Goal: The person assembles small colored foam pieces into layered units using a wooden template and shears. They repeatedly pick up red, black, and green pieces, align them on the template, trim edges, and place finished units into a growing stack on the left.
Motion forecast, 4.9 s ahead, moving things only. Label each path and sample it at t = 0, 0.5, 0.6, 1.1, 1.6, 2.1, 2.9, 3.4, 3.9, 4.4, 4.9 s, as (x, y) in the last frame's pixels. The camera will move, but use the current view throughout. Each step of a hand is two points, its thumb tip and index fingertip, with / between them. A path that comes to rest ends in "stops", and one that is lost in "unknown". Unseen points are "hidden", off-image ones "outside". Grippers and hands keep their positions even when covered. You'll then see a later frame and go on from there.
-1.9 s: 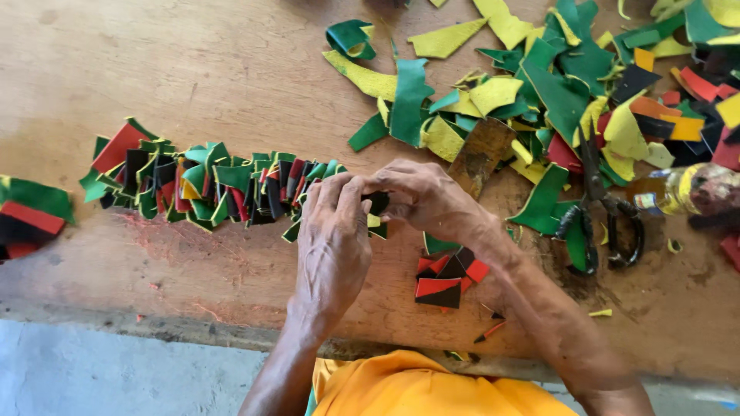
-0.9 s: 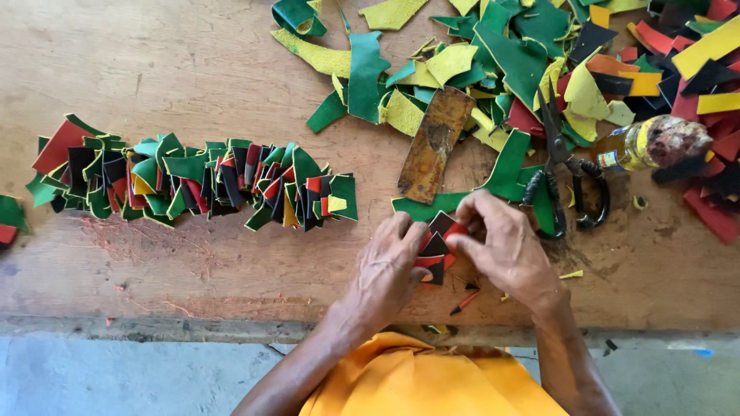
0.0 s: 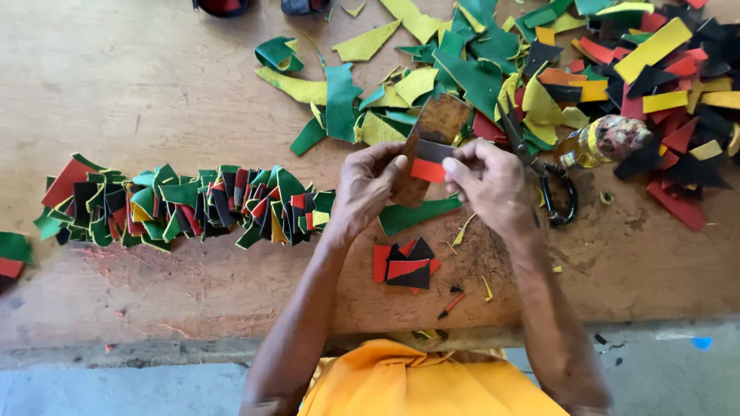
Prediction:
brown wooden template: (428, 148) (423, 149) (421, 154) (416, 148) (413, 146) (417, 176) stops
red and black foam piece: (431, 162) (413, 153) (414, 155) (408, 152) (407, 153) (419, 146) (430, 122) stops
black-handled shears: (530, 165) (530, 165) (530, 165) (530, 165) (530, 165) (527, 172) (450, 207) stops
left hand: (406, 157)/(413, 148) (408, 155)/(411, 144) (404, 158)/(405, 146) (401, 154)/(404, 146) (404, 158)/(398, 145) (411, 153)/(392, 142) (439, 137)/(431, 106) (438, 134)/(431, 102) (438, 133)/(430, 102) (440, 132)/(432, 101) (442, 135)/(436, 105)
right hand: (448, 164)/(450, 164) (439, 143)/(443, 136) (438, 149)/(436, 134) (432, 155)/(432, 130) (471, 160)/(469, 146) (533, 208)/(544, 195) (430, 243)/(433, 223) (430, 240)/(434, 231) (426, 231)/(432, 232) stops

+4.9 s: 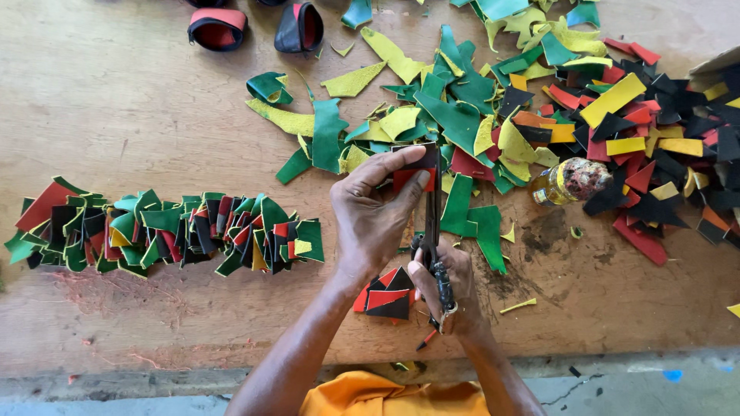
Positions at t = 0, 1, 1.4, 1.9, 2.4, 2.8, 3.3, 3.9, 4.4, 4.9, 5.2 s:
brown wooden template: (408, 226) (395, 192) (400, 198) (409, 186) (406, 194) (406, 193) (407, 197) (412, 197) (385, 186) stops
red and black foam piece: (415, 169) (391, 202) (395, 204) (404, 190) (400, 191) (398, 189) (401, 193) (405, 193) (377, 184) stops
black-handled shears: (432, 245) (495, 229) (502, 224) stops
left hand: (426, 177)/(420, 150) (392, 206)/(370, 174) (395, 209)/(377, 185) (397, 197)/(387, 184) (386, 192)/(383, 183) (385, 191)/(382, 181) (389, 192)/(385, 187) (403, 193)/(405, 185) (370, 181)/(372, 170) (372, 183)/(375, 175) (374, 183)/(376, 178)
right hand: (412, 263)/(416, 263) (502, 256)/(526, 237) (418, 205)/(422, 191) (420, 186)/(421, 180) (417, 191)/(418, 185) (415, 194)/(416, 186) (415, 195)/(419, 188) (420, 197)/(424, 191) (426, 191)/(421, 194) (421, 179)/(424, 167) (432, 143)/(437, 122)

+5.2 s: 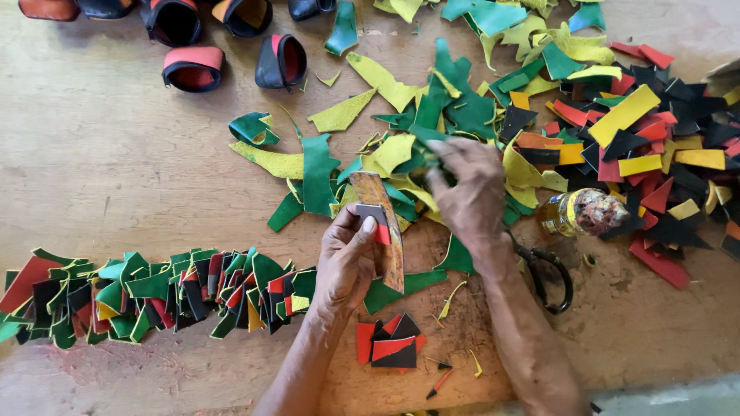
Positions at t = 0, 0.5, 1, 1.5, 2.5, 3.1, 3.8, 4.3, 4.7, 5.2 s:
brown wooden template: (383, 230) (385, 230) (385, 232) (376, 226) (370, 225) (354, 217) (385, 228) (377, 228) (383, 225) (385, 230)
red and black foam piece: (375, 223) (376, 224) (375, 224) (365, 220) (359, 220) (347, 212) (376, 221) (370, 222) (373, 221) (379, 226)
tapered green foam piece: hidden hidden hidden hidden (441, 183) (441, 183) (454, 214) (469, 206) (440, 203) (411, 234)
large green foam scrap: (445, 143) (463, 140) (485, 132) stops
small yellow foam scrap: (393, 153) (358, 144) stops
left hand: (371, 221)/(373, 214) (373, 222)/(376, 216) (371, 221)/(374, 214) (360, 218)/(364, 212) (353, 217)/(355, 208) (342, 210)/(345, 202) (371, 219)/(370, 209) (369, 218)/(368, 211) (372, 218)/(372, 210) (375, 223)/(378, 213)
right hand: (434, 165)/(439, 143) (424, 185)/(400, 168) (409, 202)/(429, 170) (425, 204)/(425, 196) (402, 230)/(408, 195) (484, 252)/(495, 209) (461, 228)/(471, 221) (479, 227)/(475, 215) (450, 228)/(447, 208) (427, 225)/(425, 198)

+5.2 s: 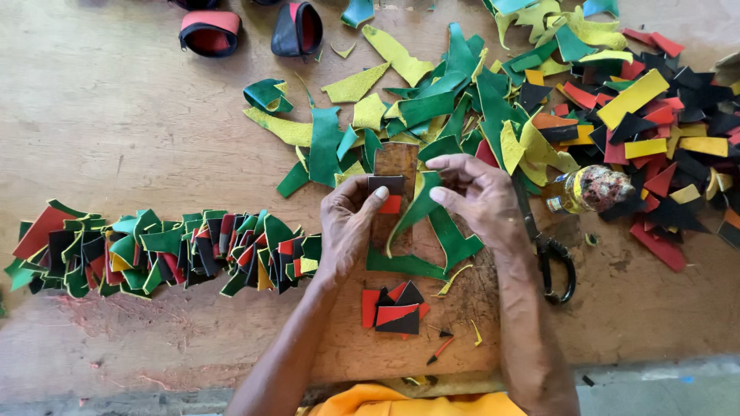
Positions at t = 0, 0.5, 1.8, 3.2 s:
brown wooden template: (393, 199) (400, 198) (386, 179) (386, 185)
tapered green foam piece: (417, 203) (413, 206) (411, 170) (406, 180)
right hand: (435, 195)/(434, 168) (424, 190)/(430, 167) (429, 189)/(433, 177) (422, 195)/(422, 185)

